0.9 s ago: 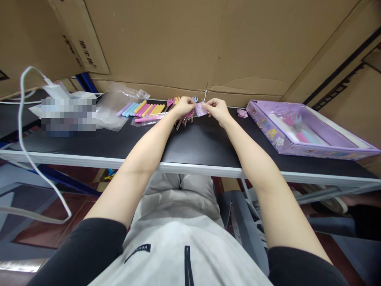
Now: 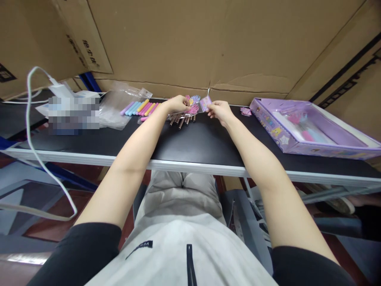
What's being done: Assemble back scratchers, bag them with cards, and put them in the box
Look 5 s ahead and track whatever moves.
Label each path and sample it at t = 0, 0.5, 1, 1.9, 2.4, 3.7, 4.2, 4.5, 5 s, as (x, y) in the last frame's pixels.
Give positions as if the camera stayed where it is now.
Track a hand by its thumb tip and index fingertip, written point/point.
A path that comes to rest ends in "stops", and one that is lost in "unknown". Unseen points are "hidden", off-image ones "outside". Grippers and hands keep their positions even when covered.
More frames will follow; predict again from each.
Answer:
bagged pink back scratcher with card: (177, 114) (180, 110) (160, 89) (169, 90) (172, 90) (295, 96) (305, 125) (300, 125) (300, 125)
left hand: (188, 113)/(190, 110) (182, 111)/(184, 106) (157, 81)/(155, 81) (168, 86)/(168, 84) (177, 88)/(172, 85) (189, 100)/(188, 96) (190, 106)/(191, 103) (188, 109)/(190, 108) (183, 113)/(185, 113)
right hand: (206, 107)/(209, 106) (205, 102)/(208, 102) (182, 112)/(187, 108) (188, 105)/(195, 108) (186, 108)/(190, 92) (305, 106)/(305, 94) (294, 119)/(310, 129) (285, 91)/(278, 100) (201, 106)/(206, 102)

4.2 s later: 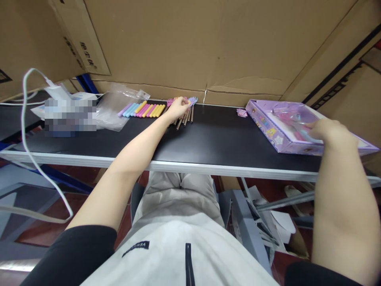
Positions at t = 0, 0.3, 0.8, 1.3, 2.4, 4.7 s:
yellow-claw telescopic back scratcher rod: hidden hidden hidden hidden (199, 100) (200, 109)
left hand: (187, 107)/(188, 104) (185, 110)/(187, 109) (180, 114)/(183, 114) (185, 118)/(185, 115) (189, 109)/(189, 110) (176, 103)/(176, 105)
right hand: (287, 120)/(302, 129) (277, 92)/(272, 102) (197, 107)/(203, 103) (191, 123)/(186, 117) (193, 105)/(190, 98) (200, 105)/(198, 102)

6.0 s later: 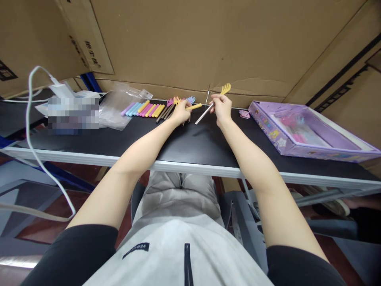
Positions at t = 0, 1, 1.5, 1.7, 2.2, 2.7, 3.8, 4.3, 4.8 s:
yellow-claw telescopic back scratcher rod: (213, 105) (232, 96) (229, 96) (229, 97) (226, 98) (230, 95) (227, 98) (222, 99) (220, 101)
yellow handle grip: (193, 107) (197, 106) (196, 103) (197, 103) (195, 103) (197, 103) (189, 97) (191, 97) (192, 96)
left hand: (189, 111)/(191, 109) (192, 109)/(193, 107) (198, 104)/(192, 104) (197, 106)/(192, 104) (194, 106)/(191, 104) (196, 107)/(194, 104) (185, 91)/(179, 97) unknown
right hand: (211, 94)/(210, 96) (241, 82)/(235, 83) (231, 83)/(231, 86) (230, 85)/(230, 87) (231, 86)/(230, 90) (237, 82)/(233, 92) (257, 82)/(240, 98) (236, 91)/(235, 101) (229, 84)/(229, 103)

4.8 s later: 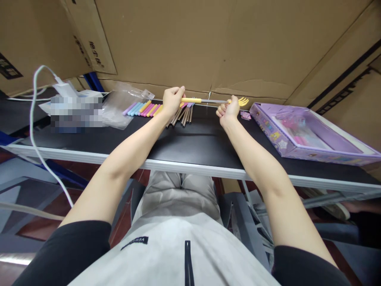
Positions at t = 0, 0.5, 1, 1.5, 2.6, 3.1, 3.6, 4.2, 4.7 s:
yellow-claw telescopic back scratcher rod: (221, 102) (225, 95) (225, 96) (223, 99) (222, 102) (203, 110) (203, 114) stops
yellow handle grip: (194, 96) (196, 95) (195, 101) (196, 103) (199, 113) (193, 125) (200, 126) stops
right hand: (231, 86)/(230, 104) (226, 75)/(229, 99) (233, 80)/(229, 99) (222, 83)/(229, 101) (220, 86)/(227, 103) (196, 115)/(198, 113) (205, 116)/(200, 115) (203, 119)/(200, 119) (203, 120)/(199, 118)

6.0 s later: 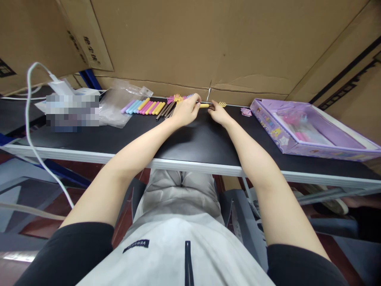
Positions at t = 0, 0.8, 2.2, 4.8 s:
yellow-claw telescopic back scratcher rod: (214, 106) (207, 100) (214, 94) (203, 93)
yellow handle grip: (202, 106) hidden (191, 106) hidden
left hand: (197, 105)/(201, 102) (190, 105)/(191, 106) (193, 107)/(191, 110) unknown
right hand: (209, 110)/(208, 100) (191, 105)/(189, 99) (219, 81)/(216, 90) (244, 75)/(240, 92)

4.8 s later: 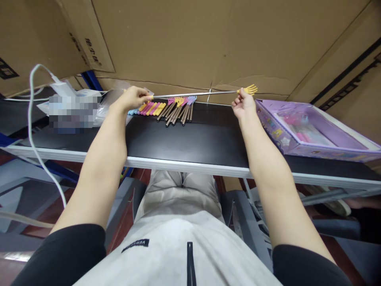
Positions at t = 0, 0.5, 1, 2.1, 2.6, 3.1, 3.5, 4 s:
yellow-claw telescopic back scratcher rod: (204, 94) (207, 91) (202, 98) (210, 86) (210, 91) (208, 91) (205, 96) (204, 91)
yellow handle grip: hidden (165, 98) (176, 99) (149, 89) (154, 93) (158, 97) (178, 99) (174, 95)
right hand: (244, 76)/(240, 93) (234, 72)/(231, 89) (212, 81)/(210, 96) (257, 67)/(251, 84) (252, 71)/(248, 87) (238, 72)/(236, 89) (216, 77)/(213, 94) (214, 77)/(213, 91)

